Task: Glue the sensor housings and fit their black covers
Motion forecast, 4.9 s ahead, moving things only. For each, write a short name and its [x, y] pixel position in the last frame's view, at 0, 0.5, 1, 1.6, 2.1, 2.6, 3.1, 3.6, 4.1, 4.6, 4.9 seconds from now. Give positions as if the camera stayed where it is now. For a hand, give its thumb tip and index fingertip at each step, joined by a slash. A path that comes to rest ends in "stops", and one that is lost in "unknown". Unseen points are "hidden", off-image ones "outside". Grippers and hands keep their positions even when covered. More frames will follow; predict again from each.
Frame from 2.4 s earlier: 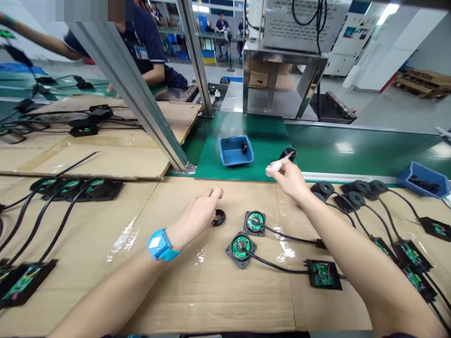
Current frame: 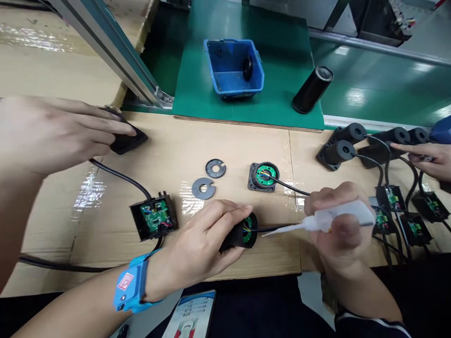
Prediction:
white glue bottle: [340, 218] [319, 246] [314, 248] [312, 247] [311, 244] [309, 241] [343, 203] [342, 169] [339, 171] [327, 182] [332, 176]
black sensor housing with cable: [240, 232] [243, 235] [243, 235] [243, 235] [242, 234] [241, 237] [248, 222] stops
black sensor housing with cable: [264, 177] [264, 177] [264, 177] [264, 177] [264, 177] [264, 177] [264, 177] [263, 177] [252, 187] stops
left hand: [240, 236]/[249, 209] [243, 239]/[251, 213] [243, 238]/[252, 213] [243, 240]/[254, 214] [240, 240]/[253, 213] [239, 244]/[253, 212] [253, 240]/[257, 210] [267, 192]/[267, 163] [255, 194]/[268, 168] [253, 194]/[271, 169] [254, 195]/[273, 170]
right hand: [338, 216]/[319, 210] [297, 256]/[294, 231] [295, 255]/[291, 228] [286, 255]/[284, 223] unknown

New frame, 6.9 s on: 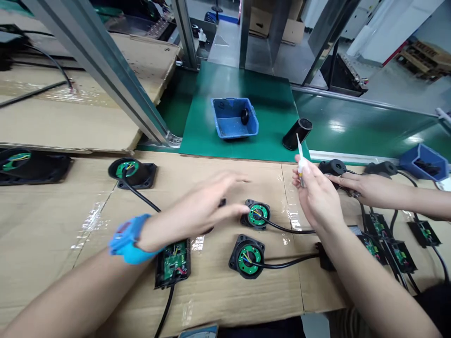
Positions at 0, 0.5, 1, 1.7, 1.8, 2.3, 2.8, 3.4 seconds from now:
white glue bottle: [304, 169] [264, 137] [264, 143] stops
black slotted round cover: [205, 221] [208, 223] [252, 234] [246, 249] [246, 260] [256, 261] [253, 261] [250, 262]
left hand: [248, 213]/[250, 187] [209, 229]/[208, 210] [250, 248]/[254, 215] [257, 269]/[254, 232] [254, 278]/[257, 240] [258, 285]/[266, 250] [250, 272]/[262, 250] [244, 267]/[256, 253]
right hand: [300, 167]/[294, 159] [256, 142]/[265, 133] [279, 272]/[278, 257] [275, 268]/[276, 271] [275, 267]/[276, 271] [275, 269]/[274, 267] [261, 308]/[262, 288] [259, 288]/[257, 280]

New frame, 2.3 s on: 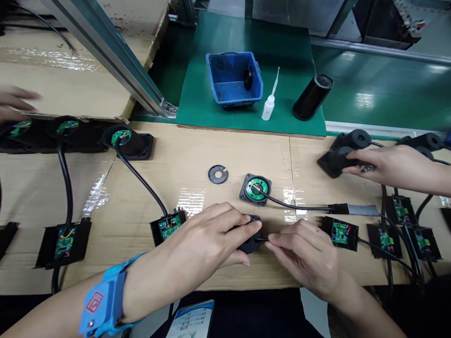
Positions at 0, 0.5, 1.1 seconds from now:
left hand: [250, 257]/[261, 225] [242, 244]/[257, 224] [236, 239]/[251, 226]
right hand: [271, 244]/[269, 242] [252, 278]/[256, 260] [253, 260]/[252, 253]

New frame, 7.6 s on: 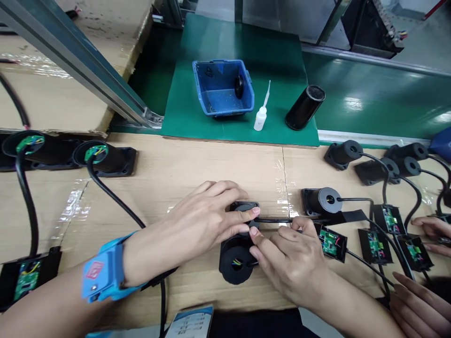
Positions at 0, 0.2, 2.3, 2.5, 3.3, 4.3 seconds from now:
right hand: [256, 246]/[248, 234] [257, 243]/[252, 236] [290, 224]/[301, 235] [297, 228]/[317, 240] [245, 280]/[252, 236] [252, 261]/[254, 232]

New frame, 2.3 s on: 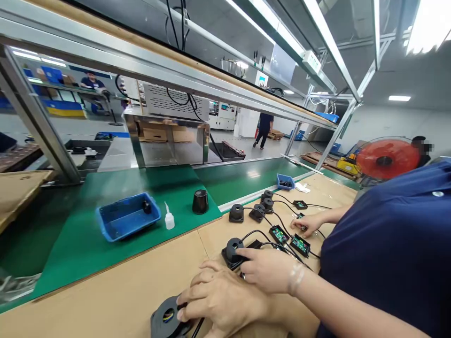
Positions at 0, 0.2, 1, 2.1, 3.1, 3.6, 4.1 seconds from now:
right hand: [220, 288]/[231, 291] [231, 290]/[245, 284] outside/[177, 327] outside/[179, 323] unknown

